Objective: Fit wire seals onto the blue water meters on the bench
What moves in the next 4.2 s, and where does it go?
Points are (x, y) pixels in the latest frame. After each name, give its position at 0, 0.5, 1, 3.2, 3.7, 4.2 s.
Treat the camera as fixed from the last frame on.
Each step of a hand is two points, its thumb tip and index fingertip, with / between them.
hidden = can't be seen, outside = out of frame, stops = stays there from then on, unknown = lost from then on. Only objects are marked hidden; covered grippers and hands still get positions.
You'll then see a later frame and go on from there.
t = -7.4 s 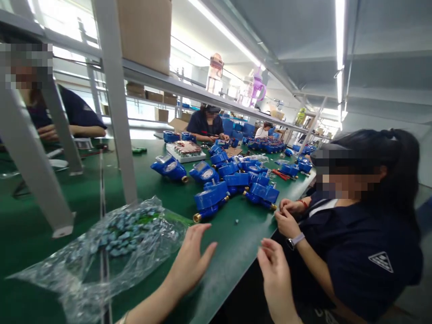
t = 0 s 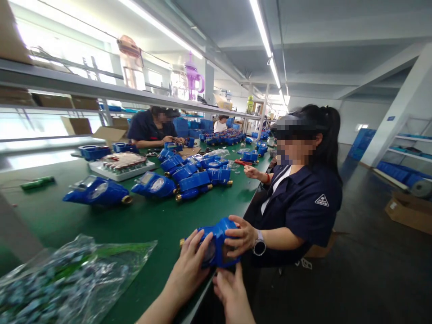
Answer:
blue water meter: (215, 244) (241, 183) stops
left hand: (204, 259)/(212, 236) (219, 178)/(219, 170) (220, 182)/(225, 176) unknown
right hand: (222, 272)/(233, 256) (256, 179)/(255, 175) (241, 170)/(243, 167) unknown

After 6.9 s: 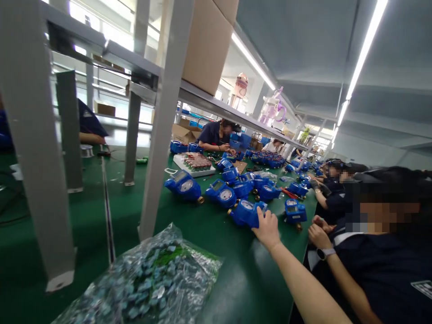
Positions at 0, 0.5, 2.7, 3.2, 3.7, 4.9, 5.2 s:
blue water meter: (247, 213) (252, 220) (254, 267) (254, 267) (254, 267) (263, 284) (259, 283)
clear plastic bag of wire seals: (152, 283) (152, 283) hidden outside stops
pale blue seal with green wire: hidden hidden outside outside outside (297, 292) (289, 290)
right hand: (255, 225)/(258, 210) (256, 228)/(261, 211) outside/(87, 322) outside outside (302, 296)/(298, 294) (296, 294)/(292, 293)

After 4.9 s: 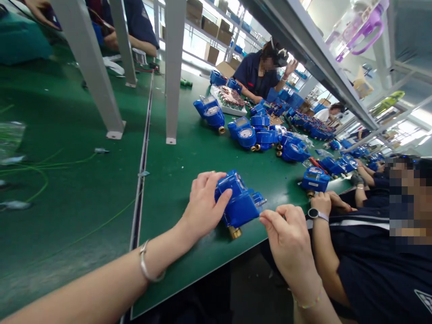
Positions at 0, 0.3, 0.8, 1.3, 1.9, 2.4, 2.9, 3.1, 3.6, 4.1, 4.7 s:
pale blue seal with green wire: (262, 216) (256, 213) (250, 216) (221, 233) (245, 253) (239, 255) (239, 254) (238, 255) (239, 255) (238, 255) hidden
left hand: (231, 193)/(228, 178) (224, 219)/(228, 219) (228, 225)/(232, 226) (202, 250)/(197, 264) (228, 249)/(224, 254) (230, 245)/(224, 255) (230, 245)/(224, 253) (231, 248)/(224, 255) (230, 248)/(223, 253) (232, 250)/(222, 256) (227, 250)/(229, 246)
right hand: (265, 220)/(262, 219) (260, 216)/(257, 215) (252, 217)/(250, 217) (257, 240)/(254, 222) (254, 247)/(255, 246) (248, 252)/(249, 252) (248, 253)/(248, 252) (244, 254)/(247, 253) (245, 253)/(247, 254) (243, 253)/(245, 253) (157, 232)/(166, 237)

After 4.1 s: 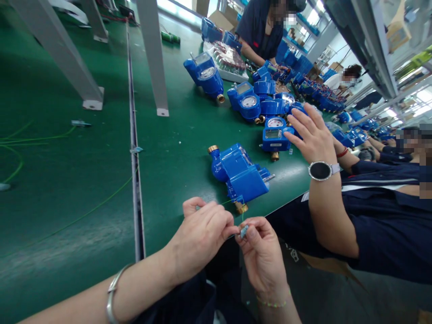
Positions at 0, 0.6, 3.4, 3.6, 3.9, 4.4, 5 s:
pale blue seal with green wire: (244, 231) hidden hidden (244, 226) (246, 222) stops
left hand: (237, 226)/(227, 231) (233, 227)/(233, 222) (211, 93)/(210, 90) (209, 183)/(212, 186) (246, 221)/(242, 230) (249, 223)/(255, 223) (246, 219)/(243, 228)
right hand: (250, 229)/(252, 228) (148, 214)/(158, 221) unknown

